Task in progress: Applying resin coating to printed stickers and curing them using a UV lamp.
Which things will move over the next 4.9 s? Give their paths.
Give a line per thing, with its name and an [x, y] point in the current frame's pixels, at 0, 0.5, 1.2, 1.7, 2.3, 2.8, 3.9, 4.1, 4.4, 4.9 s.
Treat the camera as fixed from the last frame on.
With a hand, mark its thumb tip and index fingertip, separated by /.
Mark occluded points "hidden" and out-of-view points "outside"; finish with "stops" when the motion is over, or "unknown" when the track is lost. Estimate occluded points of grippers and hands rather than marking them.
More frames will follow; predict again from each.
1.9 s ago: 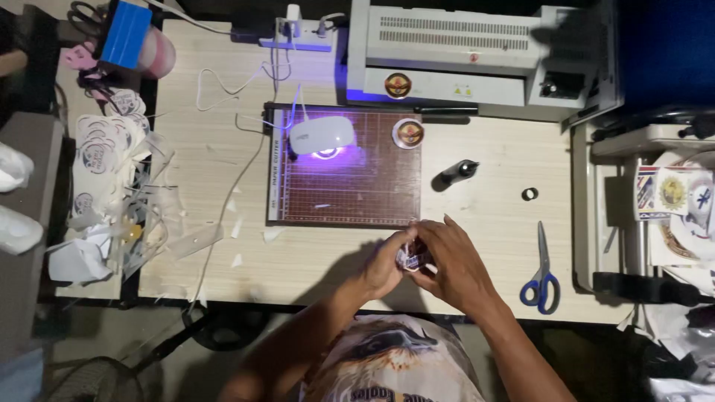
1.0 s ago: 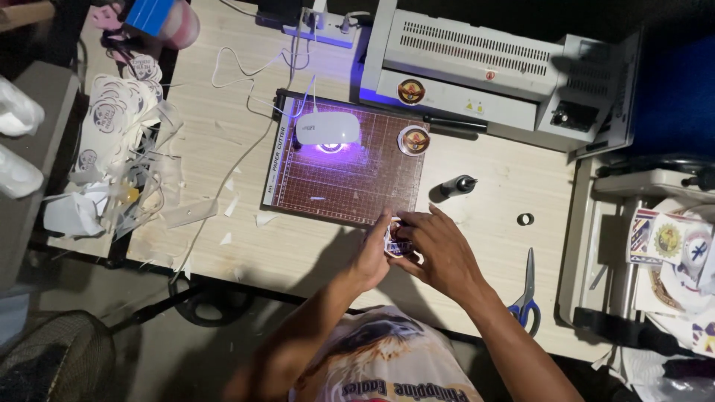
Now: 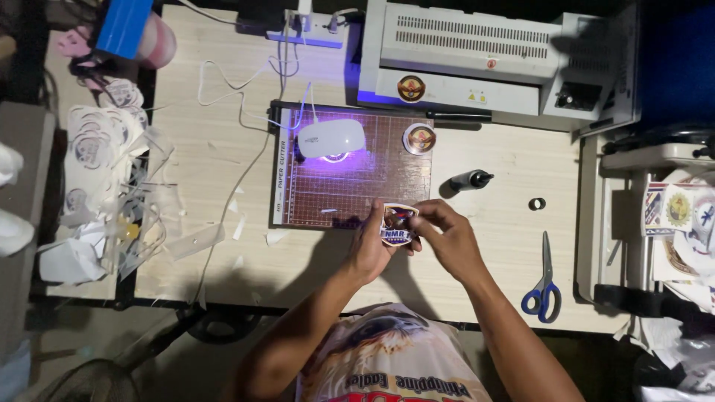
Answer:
shield-shaped printed sticker: [398, 224] [394, 221] [391, 213] [399, 208] [398, 209] [391, 219] [395, 213] [395, 214] [397, 217] [393, 208]
left hand: [374, 201]/[410, 215] [378, 208]/[388, 207] [374, 202]/[380, 207] [385, 212]/[401, 205] [386, 209]/[386, 214] [373, 210]/[396, 202] [374, 202]/[380, 201] [376, 204]/[386, 199] [379, 201]/[387, 202] [377, 198]/[385, 199]
right hand: [415, 222]/[412, 215] [409, 214]/[405, 218] [406, 212]/[404, 220] [421, 204]/[417, 218] [390, 234]/[392, 192] [386, 247]/[389, 209] [411, 200]/[405, 205] [412, 200]/[405, 204] [410, 205]/[408, 211] [407, 203]/[403, 211]

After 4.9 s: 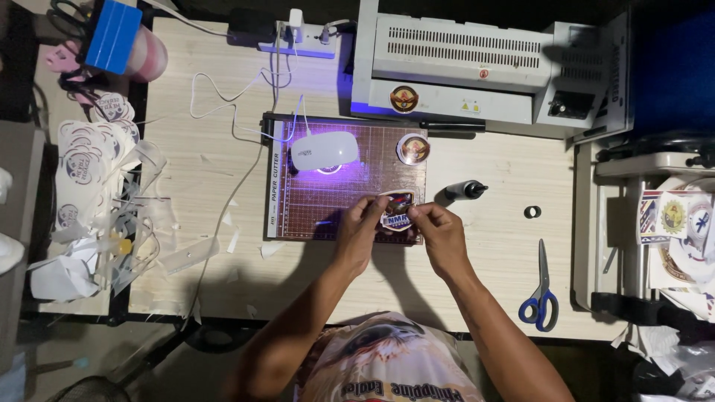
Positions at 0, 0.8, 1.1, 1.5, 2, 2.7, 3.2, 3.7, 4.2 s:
left hand: [382, 200]/[390, 202] [387, 213]/[394, 213] [385, 214]/[394, 216] [389, 214]/[388, 222] [377, 208]/[391, 205] [380, 208]/[404, 207] [374, 202]/[399, 208] [372, 205]/[398, 209] [383, 214]/[384, 214]
right hand: [411, 210]/[406, 217] [425, 207]/[411, 213] [422, 206]/[413, 215] [400, 239]/[406, 194] [392, 248]/[402, 213] [389, 249]/[398, 220] [385, 250]/[400, 215] [405, 216]/[405, 206] [407, 204]/[407, 196]

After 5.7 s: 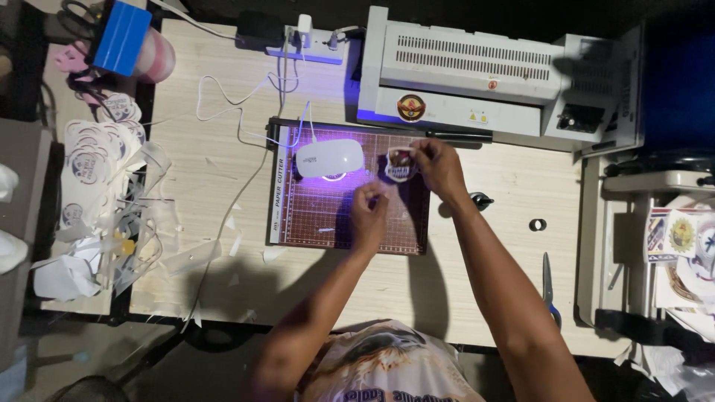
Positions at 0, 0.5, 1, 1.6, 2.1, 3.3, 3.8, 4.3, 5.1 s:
shield-shaped printed sticker: [399, 165] [385, 151] [388, 151] [396, 184] [402, 198] [402, 208] stops
left hand: [385, 193]/[378, 187] [384, 245]/[383, 241] [382, 246]/[382, 244] [381, 199]/[381, 195] [387, 204]/[389, 205] [377, 203]/[382, 205] [392, 246]/[393, 223] [393, 251]/[393, 224] [393, 255]/[394, 225]
right hand: [415, 152]/[414, 148] [393, 141]/[401, 135] [395, 136]/[404, 137] [411, 170]/[412, 179] [422, 203]/[417, 207] [416, 207]/[413, 211] [416, 221]/[422, 211] [450, 219]/[490, 198] [456, 211]/[471, 195]

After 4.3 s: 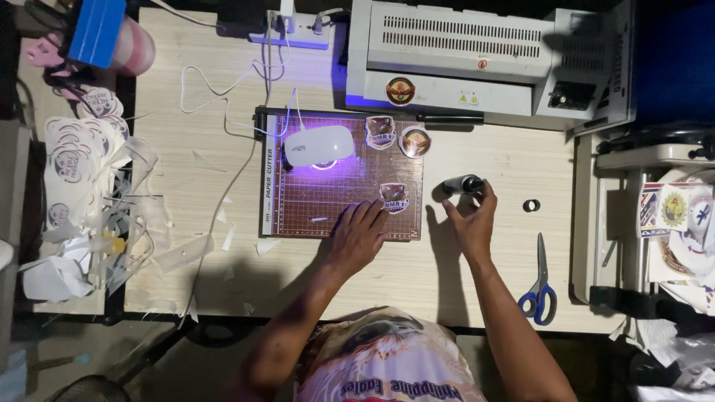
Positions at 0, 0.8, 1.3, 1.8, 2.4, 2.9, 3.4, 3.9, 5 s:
black resin bottle: [463, 185] [466, 189] [470, 199] [469, 208] [461, 236] [495, 236] [497, 227] [517, 213] [490, 193]
small black bottle cap: [481, 182] [482, 185] [489, 194] [491, 205] [446, 206] [471, 213] [470, 206] hidden [441, 205]
left hand: [387, 236]/[386, 209] [387, 240]/[387, 211] [387, 240]/[386, 209] [386, 238]/[382, 209] [441, 218]/[447, 193] [465, 220]/[466, 207] [469, 217]/[467, 209] [445, 209]/[450, 206] [362, 240]/[360, 233]
right hand: [444, 203]/[484, 180] [450, 195]/[465, 178] [453, 203]/[471, 186] [451, 208]/[468, 191] [435, 227]/[447, 200] [447, 231]/[460, 205] [453, 233]/[466, 205] [481, 222]/[488, 211] [514, 187]/[489, 175]

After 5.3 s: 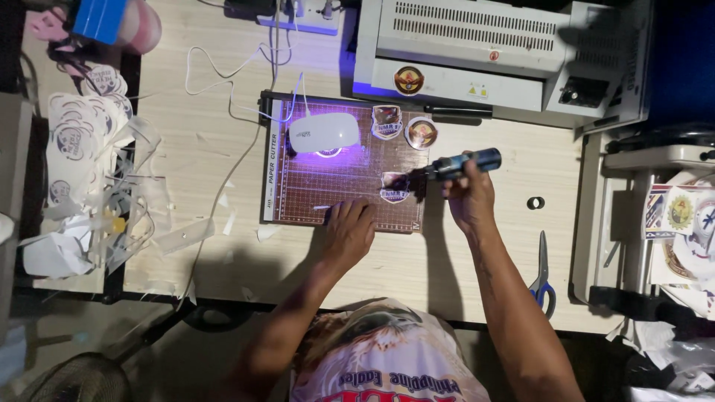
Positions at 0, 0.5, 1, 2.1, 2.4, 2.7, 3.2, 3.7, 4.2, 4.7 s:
black resin bottle: [464, 165] [431, 159] [424, 157] [428, 157] [426, 156] [423, 155] stops
right hand: [474, 162]/[464, 157] [421, 157]/[431, 159] [413, 155]/[424, 155] [417, 158]/[425, 159] [414, 156]/[424, 154] [411, 155]/[424, 143] [411, 154]/[420, 150] stops

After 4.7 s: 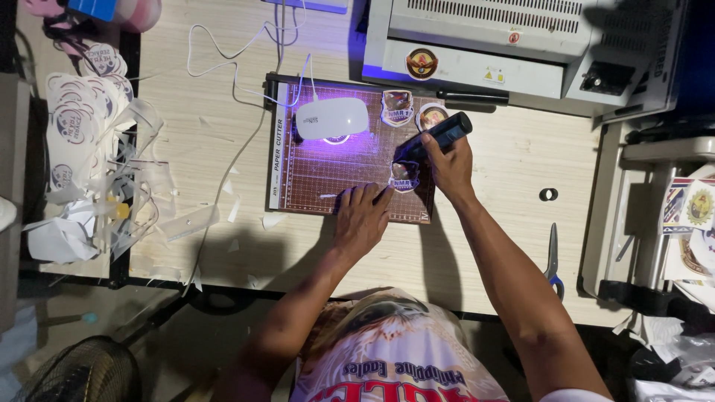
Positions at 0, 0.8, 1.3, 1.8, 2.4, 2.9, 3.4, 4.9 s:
black resin bottle: [438, 136] [438, 137] [443, 136] [448, 137] [453, 137] [457, 138] [461, 140] [462, 145]
right hand: [424, 136]/[435, 137] [425, 136]/[435, 137] [430, 136]/[441, 137] [435, 136]/[444, 139] [441, 137]/[449, 141] [445, 138]/[454, 141] [449, 139]/[457, 143] [450, 145]/[457, 148]

